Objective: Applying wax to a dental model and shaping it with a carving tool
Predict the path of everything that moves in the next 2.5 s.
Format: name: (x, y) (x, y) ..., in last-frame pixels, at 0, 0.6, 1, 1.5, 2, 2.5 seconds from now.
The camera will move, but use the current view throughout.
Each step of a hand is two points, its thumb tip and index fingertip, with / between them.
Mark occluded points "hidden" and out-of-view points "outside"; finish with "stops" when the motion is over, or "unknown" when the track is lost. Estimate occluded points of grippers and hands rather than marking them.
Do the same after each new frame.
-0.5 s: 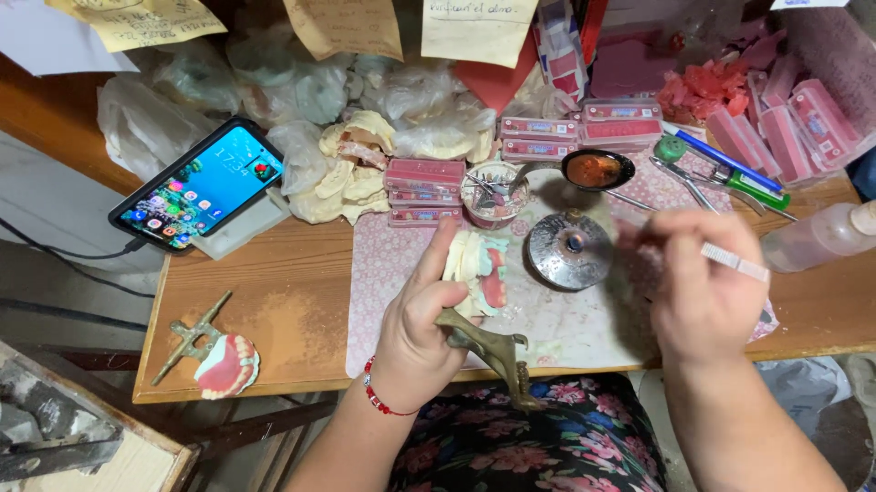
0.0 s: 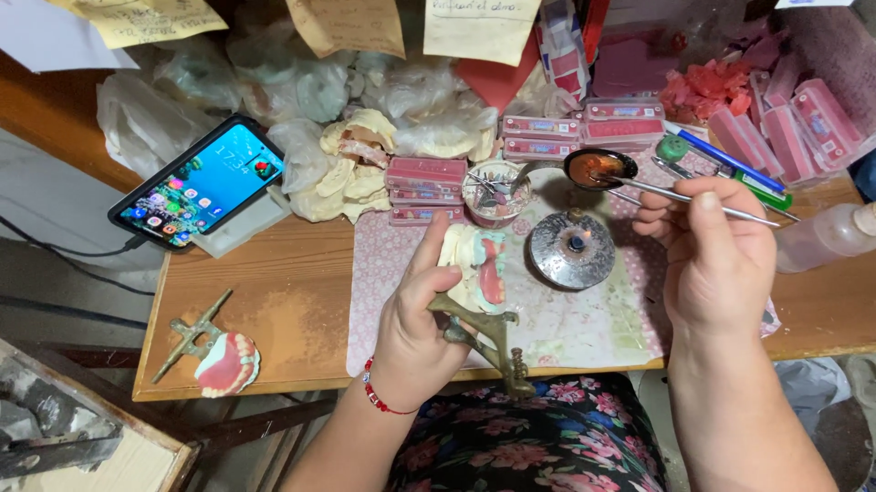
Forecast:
metal wax carving tool: (688, 200) (576, 303) (585, 338) (612, 335) (681, 205) (598, 326)
left hand: (461, 310)/(451, 279) (483, 297)/(465, 265) (472, 291)/(461, 266) (444, 310)/(457, 271) (459, 310)/(443, 275) (487, 309)/(436, 280)
right hand: (702, 193)/(683, 190) (578, 311)/(560, 297) (576, 345)/(558, 328) (600, 341)/(580, 323) (694, 198)/(677, 196) (621, 340)/(591, 326)

